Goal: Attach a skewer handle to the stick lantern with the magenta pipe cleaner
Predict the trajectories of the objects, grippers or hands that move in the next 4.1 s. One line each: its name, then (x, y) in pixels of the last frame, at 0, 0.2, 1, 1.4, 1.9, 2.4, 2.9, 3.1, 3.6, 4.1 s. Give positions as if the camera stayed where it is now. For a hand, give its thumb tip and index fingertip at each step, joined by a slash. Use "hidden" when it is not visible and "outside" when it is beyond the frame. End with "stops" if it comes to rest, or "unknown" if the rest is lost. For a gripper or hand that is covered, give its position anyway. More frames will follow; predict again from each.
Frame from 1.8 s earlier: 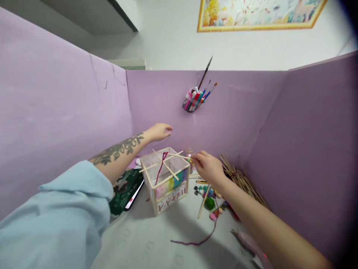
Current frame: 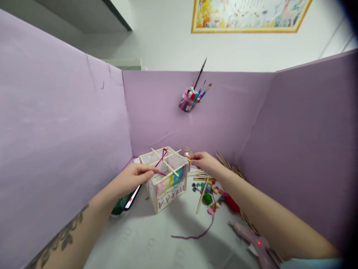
magenta pipe cleaner: (162, 158) (158, 160) (166, 146) (169, 147) (171, 157) (171, 157) (167, 154) (166, 154) (163, 158) (167, 147)
left hand: (154, 173)/(160, 173) (143, 180)/(148, 183) (170, 125)/(175, 124) (187, 131)/(188, 129) (191, 146)/(188, 141) (172, 170)/(173, 166) (175, 164)/(173, 162) (167, 169)/(171, 167) (164, 155)/(168, 154) (183, 131)/(181, 129)

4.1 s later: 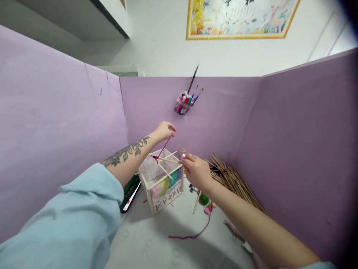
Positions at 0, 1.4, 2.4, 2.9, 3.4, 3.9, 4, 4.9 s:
wooden skewer handle: (170, 161) (177, 157) (173, 158) (179, 158) (177, 157) (177, 157) (177, 157) (174, 161)
magenta pipe cleaner: (163, 149) (165, 154) (164, 153) (165, 155) (165, 153) (165, 155) stops
left hand: (177, 134)/(176, 132) (165, 167)/(169, 164) (176, 140)/(175, 138) (174, 134)/(172, 140) (176, 167)/(175, 159) (166, 169)/(170, 167) (164, 168)/(168, 166) (175, 149)/(179, 145)

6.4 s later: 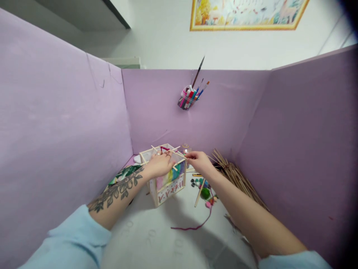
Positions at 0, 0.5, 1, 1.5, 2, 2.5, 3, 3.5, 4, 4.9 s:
left hand: (175, 161)/(173, 153) (164, 160)/(165, 160) (172, 144)/(177, 143) (182, 153)/(182, 151) (167, 161)/(170, 160) (177, 169)/(172, 156) (163, 163)/(166, 161) (169, 156)/(176, 155) (185, 149)/(181, 149) (172, 171)/(171, 157)

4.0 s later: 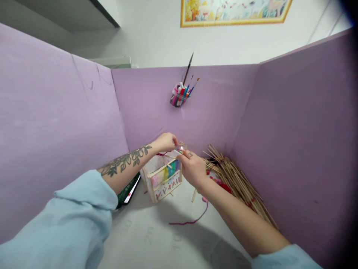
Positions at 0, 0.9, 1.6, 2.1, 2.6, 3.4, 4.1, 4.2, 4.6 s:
wooden skewer handle: (177, 152) (169, 155) (171, 155) (171, 157) (172, 160) (171, 155) (169, 158) (169, 158) (174, 154)
left hand: (179, 147)/(176, 147) (167, 169)/(166, 156) (161, 164)/(163, 159) (162, 152)/(167, 152) (166, 151)/(172, 151) (162, 159)/(165, 160) (159, 154)/(163, 157) (159, 154)/(163, 157) (160, 142)/(163, 145)

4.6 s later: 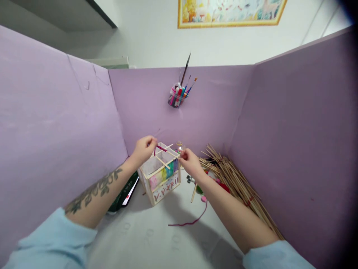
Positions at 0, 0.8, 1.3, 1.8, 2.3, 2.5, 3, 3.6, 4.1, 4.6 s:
magenta pipe cleaner: (160, 148) (156, 151) (157, 152) (158, 157) (161, 152) (161, 152) (159, 154) (158, 156) (165, 152) (160, 149)
left hand: (158, 142)/(161, 146) (160, 162)/(163, 163) (155, 164)/(163, 159) (155, 159)/(165, 155) (161, 152)/(162, 152) (164, 151)/(164, 152) (164, 153)/(163, 154) (172, 153)/(169, 152) (159, 151)/(169, 149) (156, 136)/(159, 135)
right hand: (181, 159)/(181, 157) (177, 159)/(176, 156) (178, 158)/(175, 158) (177, 159)/(175, 160) (177, 160)/(177, 159) (177, 160)/(176, 160) (179, 161)/(177, 161) (180, 161)/(178, 162) (181, 160)/(179, 159) (179, 161)/(181, 160)

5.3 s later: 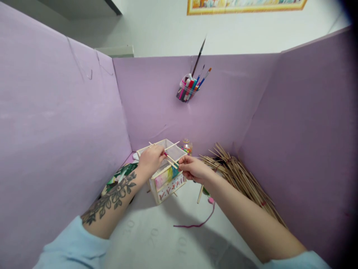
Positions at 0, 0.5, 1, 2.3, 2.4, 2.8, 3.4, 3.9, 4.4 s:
decorated stick lantern: (165, 175) (165, 175) (165, 175) (160, 173) (159, 173) (168, 164) (207, 151) (226, 155) (211, 150)
wooden skewer handle: (173, 160) (172, 159) (173, 161) (182, 151) (183, 148) (200, 133) (268, 102) (283, 107) (264, 115)
magenta pipe cleaner: (166, 154) (165, 155) hidden (167, 145) (168, 144) (182, 128) (236, 99) (251, 103) (237, 109)
left hand: (165, 155)/(163, 157) (166, 156)/(164, 156) (167, 158)/(167, 156) (105, 164)/(111, 174) (101, 166)/(107, 175) (105, 170)/(113, 182) (80, 199)/(94, 212) (102, 198)/(105, 210) (128, 184)/(129, 194)
right hand: (179, 168)/(181, 164) (183, 166)/(180, 166) (183, 165)/(179, 167) (186, 155)/(189, 158) (188, 153)/(191, 156) (206, 138)/(209, 142) (289, 109)/(292, 115) (302, 117)/(299, 116) (279, 122)/(277, 121)

